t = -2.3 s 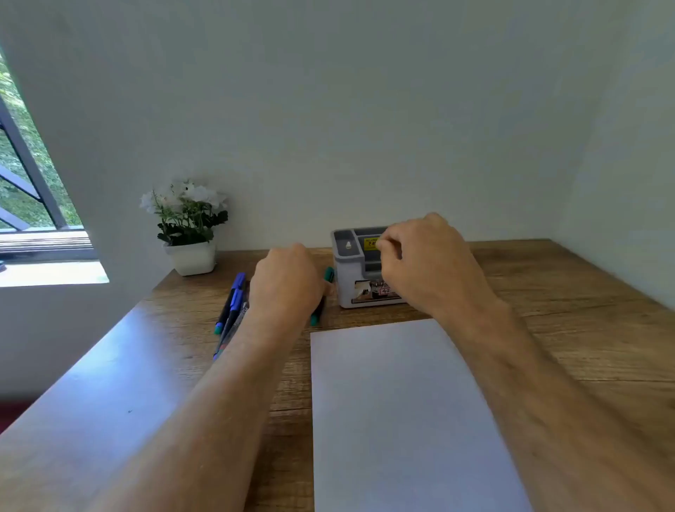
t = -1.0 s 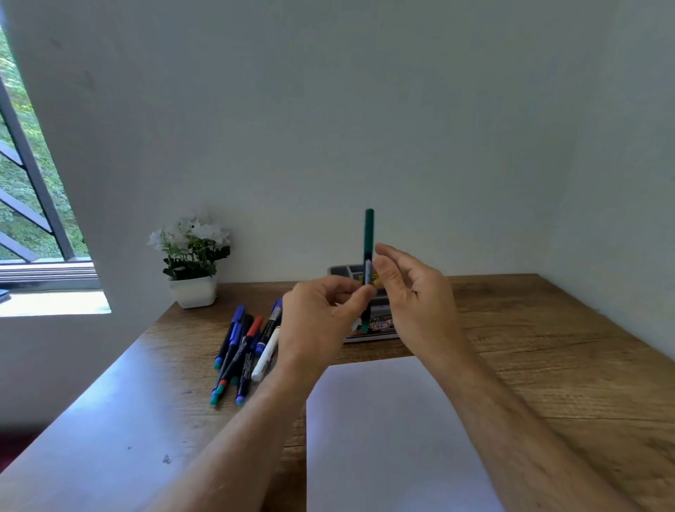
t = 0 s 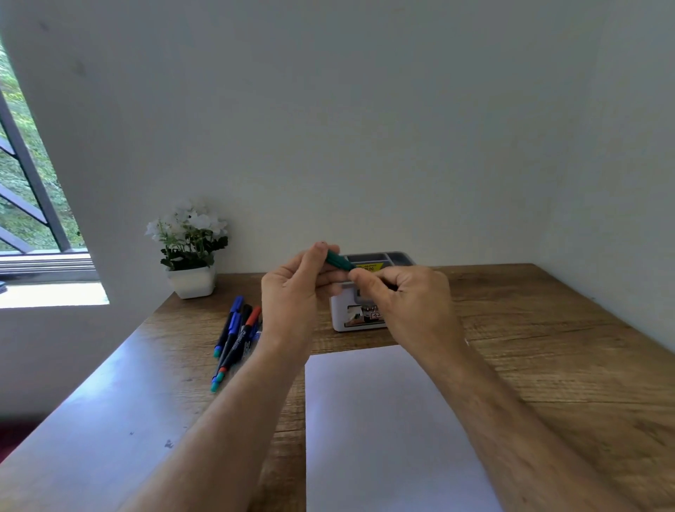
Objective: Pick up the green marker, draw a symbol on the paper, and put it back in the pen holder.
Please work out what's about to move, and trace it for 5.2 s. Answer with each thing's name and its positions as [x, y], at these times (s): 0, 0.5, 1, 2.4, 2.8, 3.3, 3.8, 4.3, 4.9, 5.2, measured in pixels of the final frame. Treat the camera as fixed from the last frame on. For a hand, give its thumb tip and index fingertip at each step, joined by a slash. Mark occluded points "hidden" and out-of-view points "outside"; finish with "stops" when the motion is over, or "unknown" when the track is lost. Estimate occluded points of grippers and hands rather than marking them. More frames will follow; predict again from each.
green marker with black barrel: [364, 273] [393, 318] [383, 317] [362, 328] [358, 328] [358, 328] [358, 329] [360, 330] [394, 315] [405, 308]
green marker cap: [337, 261] [320, 309] [326, 338] [312, 331] [314, 329] [312, 329] [313, 330] [311, 329] [312, 314] [303, 291]
left hand: [319, 243]/[336, 249] [352, 334]/[343, 328] [350, 377]/[343, 360] [316, 365]/[318, 350] [317, 365]/[319, 349] [317, 364]/[320, 348] [317, 365]/[318, 349] [315, 364]/[321, 350] [323, 338]/[335, 337] [303, 281]/[323, 286]
right hand: [356, 266]/[356, 283] [385, 344]/[377, 330] [360, 321]/[357, 332] [319, 348]/[338, 354] [315, 347]/[337, 354] [315, 348]/[336, 354] [316, 349]/[339, 356] [316, 350]/[340, 357] [348, 322]/[360, 329] [362, 307]/[370, 309]

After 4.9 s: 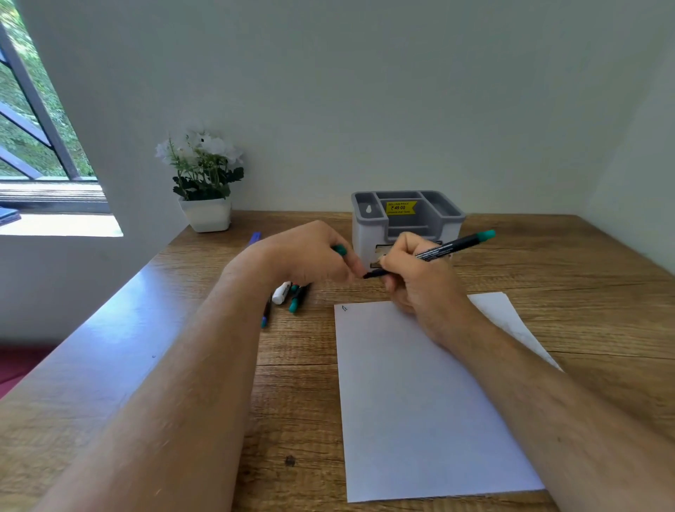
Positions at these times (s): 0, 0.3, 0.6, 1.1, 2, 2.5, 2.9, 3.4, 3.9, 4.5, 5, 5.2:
green marker with black barrel: [432, 253] [447, 245] [436, 239] [438, 229] [409, 219] [407, 218] [413, 218] [371, 160] [365, 178] [370, 186] stops
green marker cap: [339, 250] [331, 223] [343, 204] [366, 203] [369, 207] [370, 206] [378, 206] [335, 151] [358, 152] [374, 163] stops
left hand: [350, 276]/[363, 276] [332, 213]/[353, 218] [334, 191]/[354, 186] [353, 189]/[360, 193] [354, 196]/[351, 194] [355, 199]/[348, 192] [366, 201]/[359, 192] [350, 163]/[324, 139] [358, 165]/[362, 127] [398, 213]/[342, 143] [360, 223]/[355, 192] [381, 230]/[372, 211]
right hand: [379, 259]/[394, 267] [396, 243]/[406, 245] [423, 234]/[404, 230] [432, 226]/[411, 216] [410, 232]/[402, 216] [407, 218]/[401, 229] [418, 218]/[400, 228] [405, 213]/[381, 236] [401, 214]/[376, 240] [393, 224]/[374, 243] [391, 234]/[376, 246] [391, 231]/[375, 245]

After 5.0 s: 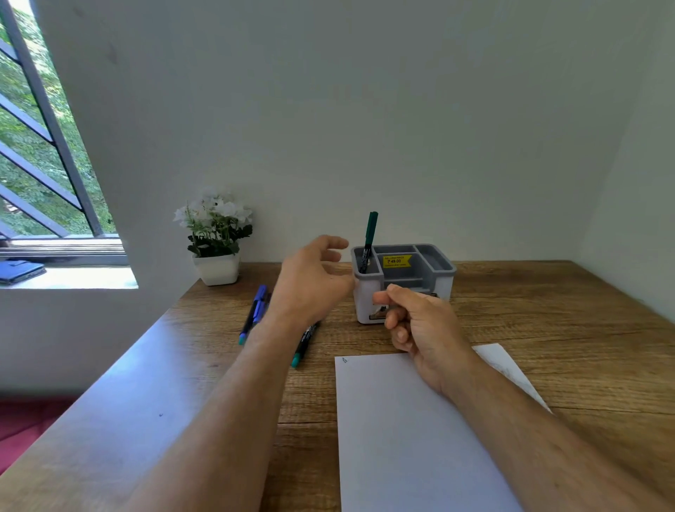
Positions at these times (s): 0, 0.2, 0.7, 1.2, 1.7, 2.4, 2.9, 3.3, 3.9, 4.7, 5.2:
green marker with black barrel: [308, 337] hidden hidden hidden [310, 330] [323, 295] [379, 290] [377, 290] [403, 285] [417, 256] [398, 302]
green marker cap: hidden hidden hidden hidden [325, 304] [316, 258] [350, 251] [357, 268] [376, 269] [338, 235] hidden
left hand: [358, 279]/[353, 250] [377, 285]/[369, 268] [367, 274]/[361, 264] [370, 272]/[359, 251] [325, 306]/[297, 298] [327, 270]/[312, 291] [370, 268]/[365, 266] [358, 252]/[360, 253] [370, 250]/[374, 256] [325, 235]/[342, 230] [356, 325]/[364, 328]
right hand: [388, 289]/[373, 301] [387, 286]/[372, 300] [387, 286]/[372, 299] [386, 287]/[371, 300] [385, 288]/[371, 301] [384, 292]/[369, 303] [387, 280]/[373, 288] [383, 297]/[370, 281] [384, 275]/[384, 278] [416, 257]/[397, 267] [414, 285]/[390, 279]

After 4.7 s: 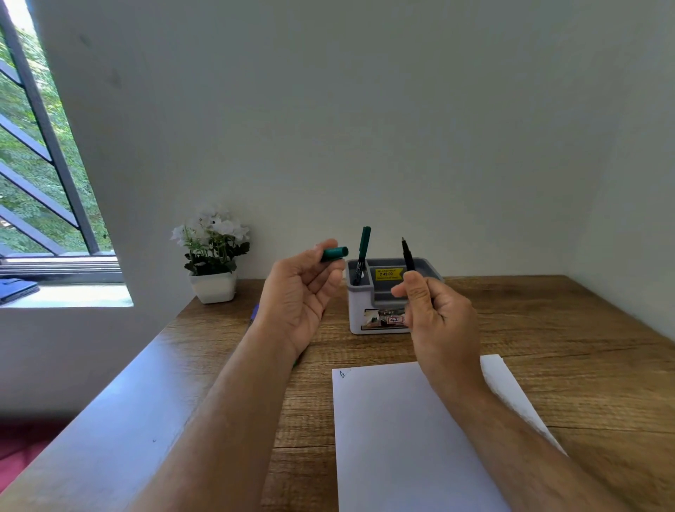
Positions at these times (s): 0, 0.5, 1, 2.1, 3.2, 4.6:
green marker with black barrel: [412, 277] [393, 317] [425, 324] [389, 334] [388, 335] [422, 294]
green marker cap: [334, 253] hidden hidden [338, 343] [338, 344] [347, 281]
left hand: [322, 254]/[339, 248] [353, 344]/[361, 347] [359, 381]/[356, 374] [339, 385]/[350, 375] [341, 384]/[353, 371] [341, 269]/[344, 272]
right hand: [411, 276]/[393, 286] [411, 303]/[387, 298] [370, 323]/[365, 335] [346, 363]/[371, 372] [346, 365]/[367, 373] [407, 288]/[398, 287]

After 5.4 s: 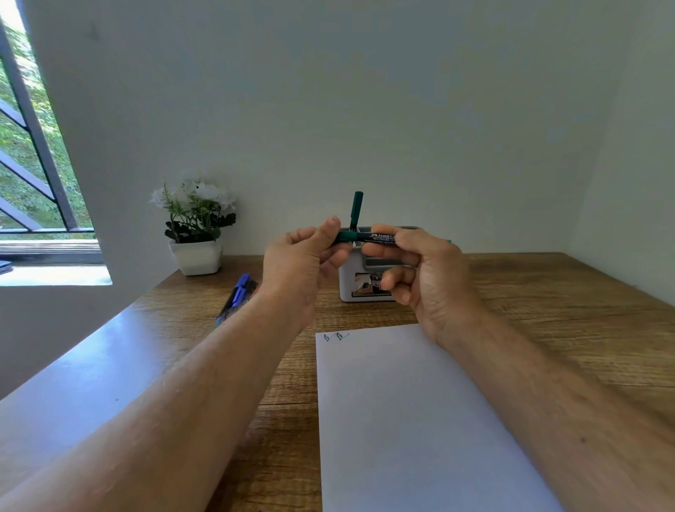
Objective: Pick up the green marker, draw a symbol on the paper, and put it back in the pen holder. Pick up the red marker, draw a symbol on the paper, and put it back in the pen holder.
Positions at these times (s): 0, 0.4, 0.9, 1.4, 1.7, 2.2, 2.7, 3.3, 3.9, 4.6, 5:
green marker with black barrel: [384, 239] [382, 237] [356, 220] [401, 158] [422, 189] [426, 211] [408, 216] stops
green marker cap: [345, 235] [341, 232] [304, 209] [364, 138] [398, 163] [416, 196] [404, 207] stops
red marker with black barrel: hidden hidden hidden hidden hidden hidden hidden hidden hidden [331, 238] [371, 214]
red marker cap: hidden hidden hidden hidden hidden hidden hidden hidden hidden [330, 200] [364, 167]
left hand: [334, 221]/[323, 229] [332, 220]/[316, 226] [329, 208]/[288, 199] [389, 156]/[357, 124] [411, 181]/[394, 147] [415, 211]/[415, 186] [406, 173]/[398, 163] [304, 284]/[308, 283] [320, 288]/[310, 278] [340, 224]/[327, 199] [369, 201]/[365, 186]
right hand: [391, 233]/[372, 229] [389, 225]/[372, 231] [370, 259]/[360, 261] [376, 282]/[379, 288] [369, 277]/[376, 279] [374, 277]/[380, 288] [369, 287]/[384, 279] [378, 295]/[387, 299] [372, 297]/[375, 301] [372, 266]/[365, 274] [362, 230]/[360, 200]

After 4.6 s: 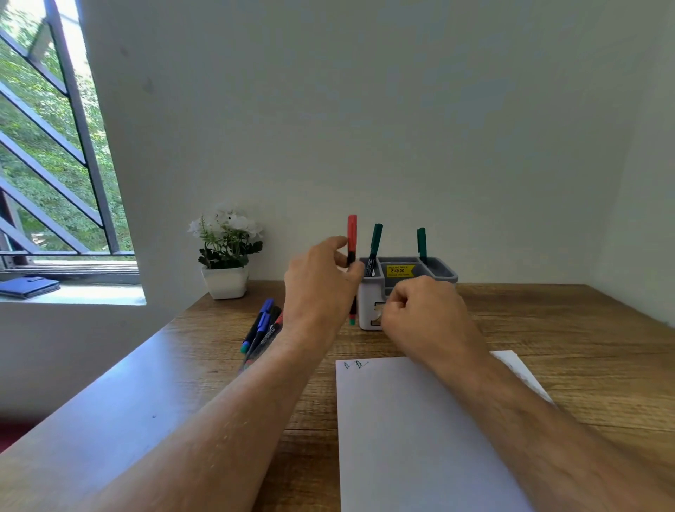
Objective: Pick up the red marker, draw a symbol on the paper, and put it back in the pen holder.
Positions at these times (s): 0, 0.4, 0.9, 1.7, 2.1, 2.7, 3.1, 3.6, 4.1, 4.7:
red marker with black barrel: [352, 269] [391, 249] [398, 275] [406, 272] [416, 249] [402, 264] [418, 291] [428, 310] [418, 319] [410, 323]
red marker cap: [352, 233] [385, 206] [373, 252] [369, 250] [362, 230] [345, 264] [342, 309] [348, 330] [350, 325] [352, 324]
left hand: [361, 257]/[349, 232] [389, 237]/[385, 223] [368, 241]/[368, 237] [356, 233]/[356, 234] [357, 242]/[350, 237] [357, 258]/[355, 260] [352, 368]/[351, 341] [355, 384]/[351, 369] [355, 376]/[356, 367] [355, 377]/[359, 368]
right hand: [391, 297]/[384, 305] [382, 264]/[381, 236] [388, 269]/[380, 264] [389, 265]/[396, 276] [413, 244]/[405, 253] [408, 266]/[391, 256] [426, 293]/[395, 259] [380, 300]/[374, 323] [380, 349]/[386, 352] [368, 350]/[389, 358]

